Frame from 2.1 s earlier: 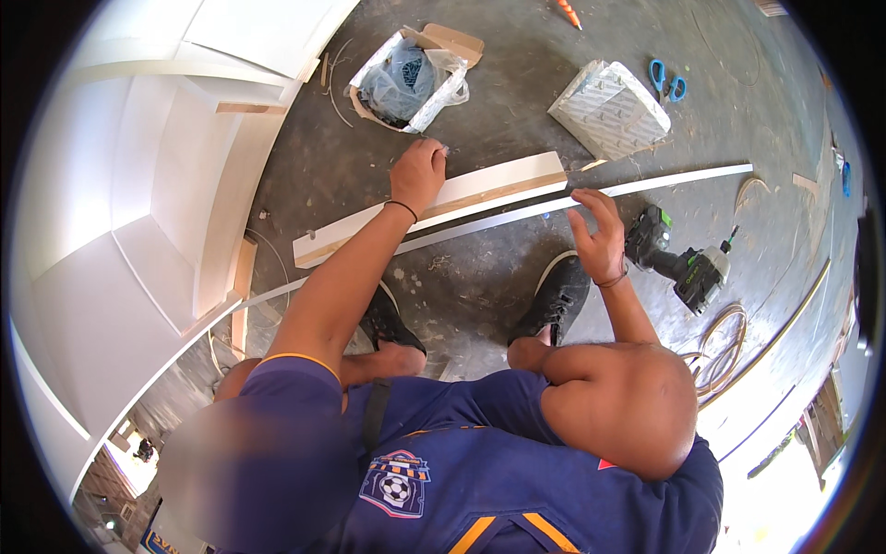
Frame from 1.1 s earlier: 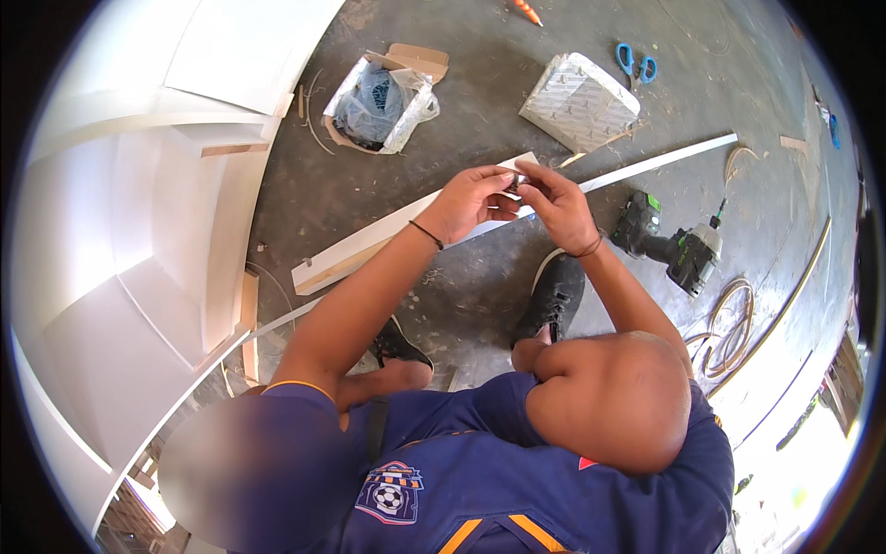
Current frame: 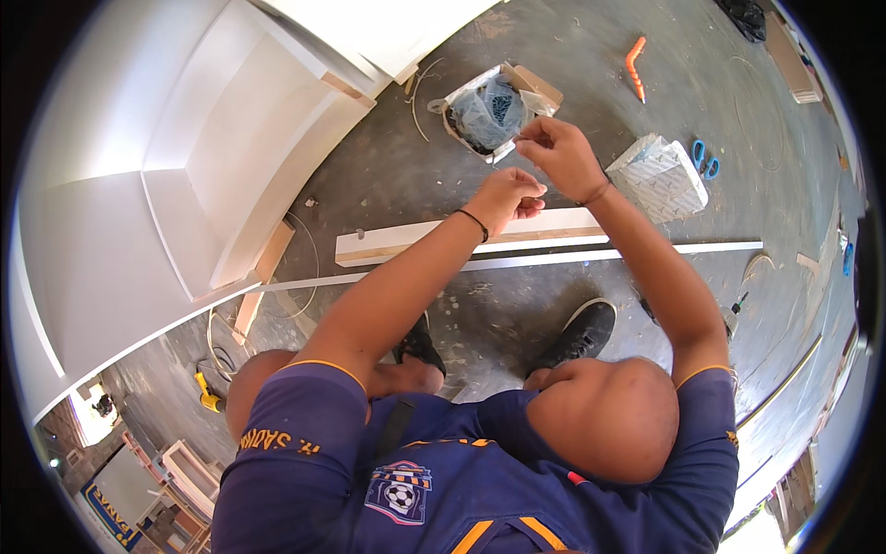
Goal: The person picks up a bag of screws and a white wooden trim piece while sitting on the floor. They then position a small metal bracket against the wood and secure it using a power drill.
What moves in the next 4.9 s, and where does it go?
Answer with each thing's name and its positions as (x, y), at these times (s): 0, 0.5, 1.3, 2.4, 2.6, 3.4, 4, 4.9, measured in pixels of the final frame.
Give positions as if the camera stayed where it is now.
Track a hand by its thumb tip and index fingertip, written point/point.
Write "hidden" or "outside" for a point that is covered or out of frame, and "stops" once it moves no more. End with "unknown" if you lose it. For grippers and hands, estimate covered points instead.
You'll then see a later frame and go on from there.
small metal bracket: hidden hidden hidden (537, 196) (537, 193) (537, 191) (541, 190) (562, 197)
left hand: (542, 188)/(534, 185) (529, 193)/(515, 187) (513, 186)/(511, 181) (536, 198)/(534, 191) (538, 195)/(534, 188) (537, 193)/(537, 189) (539, 194)/(540, 190) (557, 197)/(550, 194)
right hand: (523, 146)/(522, 136) (508, 108)/(502, 110) (508, 108)/(502, 108) (749, 299)/(742, 288) (748, 298)/(739, 289) (742, 286)/(739, 278) (745, 288)/(743, 277) (572, 207)/(568, 195)

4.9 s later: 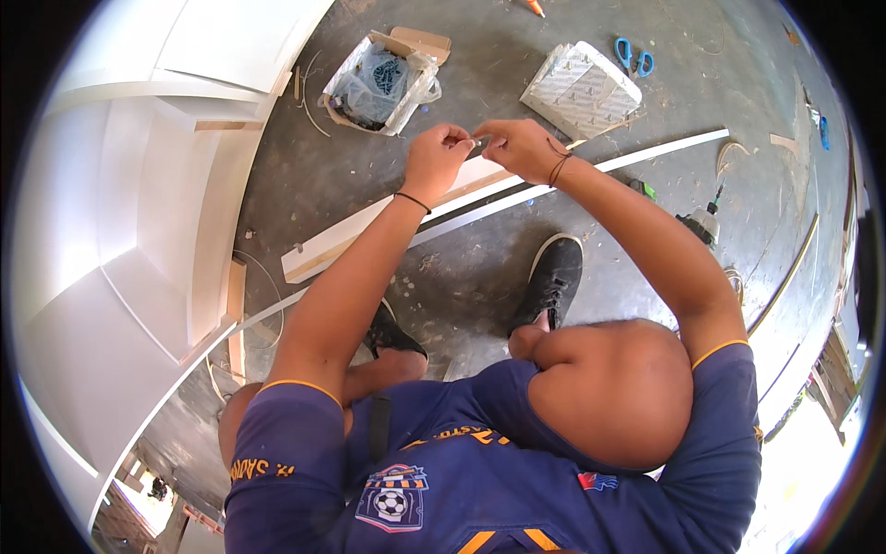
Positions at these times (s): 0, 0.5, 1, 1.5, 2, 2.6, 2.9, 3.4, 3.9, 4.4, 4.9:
small metal bracket: (476, 143) (500, 145) (511, 145) (511, 152) stops
left hand: (472, 143)/(465, 143) (480, 178)/(462, 153) (484, 199)/(468, 175) (495, 171)/(479, 159) (502, 171)/(483, 166) (506, 167)/(480, 164) (509, 164)/(483, 163) (506, 163)/(483, 163) (507, 162)/(493, 161) stops
right hand: (488, 149)/(482, 138) (507, 142)/(502, 137) (517, 143)/(513, 138) (517, 150)/(515, 142) (521, 155)/(517, 150) stops

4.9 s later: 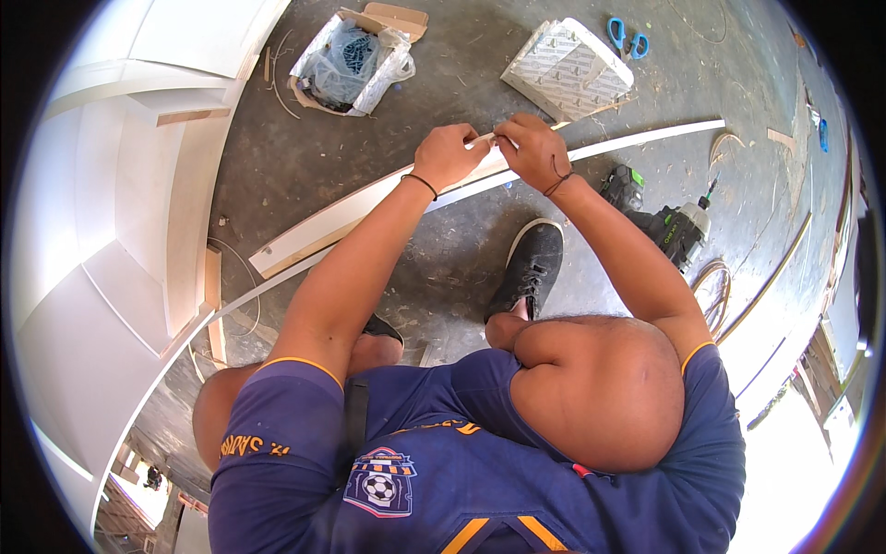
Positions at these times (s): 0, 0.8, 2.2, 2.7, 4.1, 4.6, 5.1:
black and green cordless drill: (666, 227) (666, 227) (666, 227) (655, 229) (572, 185) (565, 186) (560, 187)
right hand: (502, 138)/(501, 134) (501, 137)/(502, 135) (599, 248)/(611, 244) (601, 285)/(621, 265) (561, 201)/(559, 180) (550, 199)/(553, 179) (547, 197)/(543, 169)

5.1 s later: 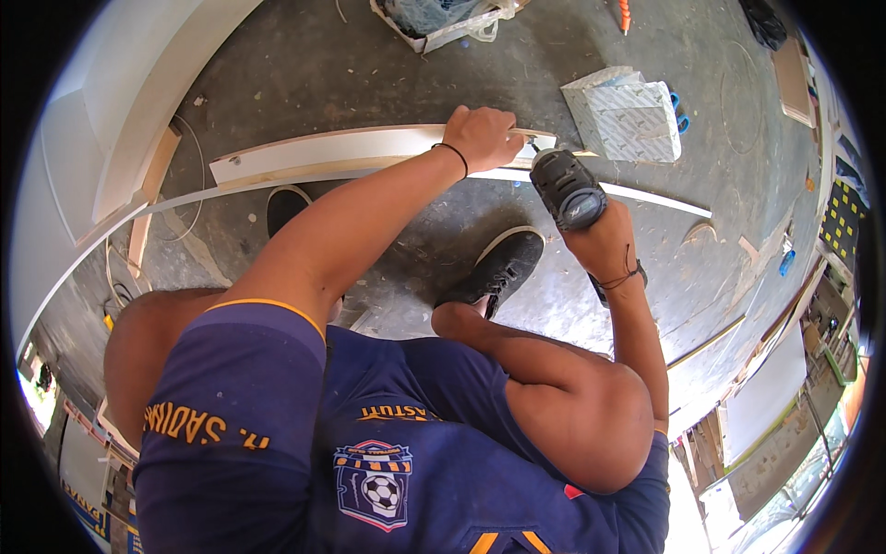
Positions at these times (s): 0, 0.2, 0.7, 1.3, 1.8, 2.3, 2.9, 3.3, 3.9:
black and green cordless drill: (576, 209) (577, 210) (579, 209) (581, 204) (581, 206) (591, 186) (601, 171) stops
left hand: (519, 138)/(503, 133) (519, 139)/(504, 134) (518, 140)/(503, 134) (513, 148)/(535, 130) (513, 148)/(527, 137) (512, 166)/(517, 121) (520, 164)/(532, 121) (519, 168)/(526, 133) (499, 169)/(521, 140)
right hand: (563, 213)/(569, 187) (564, 214)/(570, 187) (566, 215)/(572, 188) (569, 211)/(574, 188) (567, 215)/(573, 194) (580, 194)/(580, 176) (590, 181)/(587, 164) stops

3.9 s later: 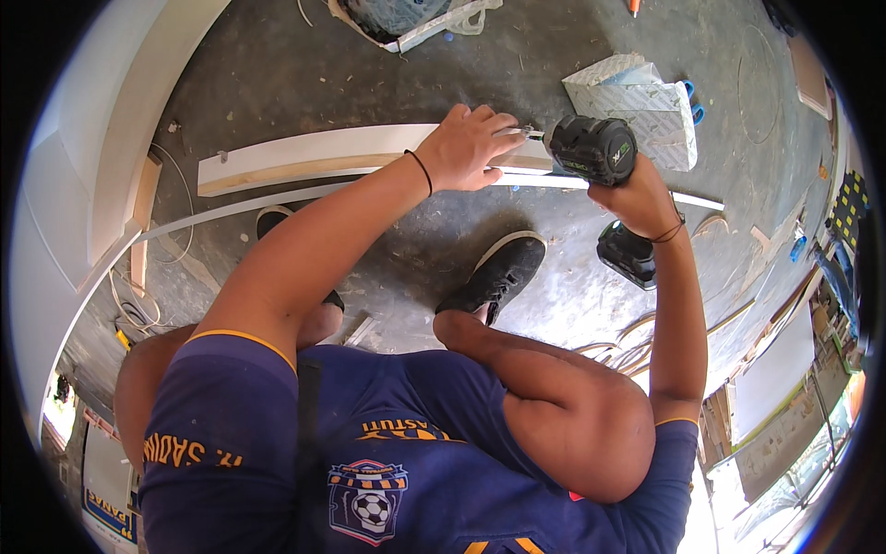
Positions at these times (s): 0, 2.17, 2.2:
left hand: (495, 171)/(518, 138) (523, 126)/(525, 123) (522, 126)/(524, 124)

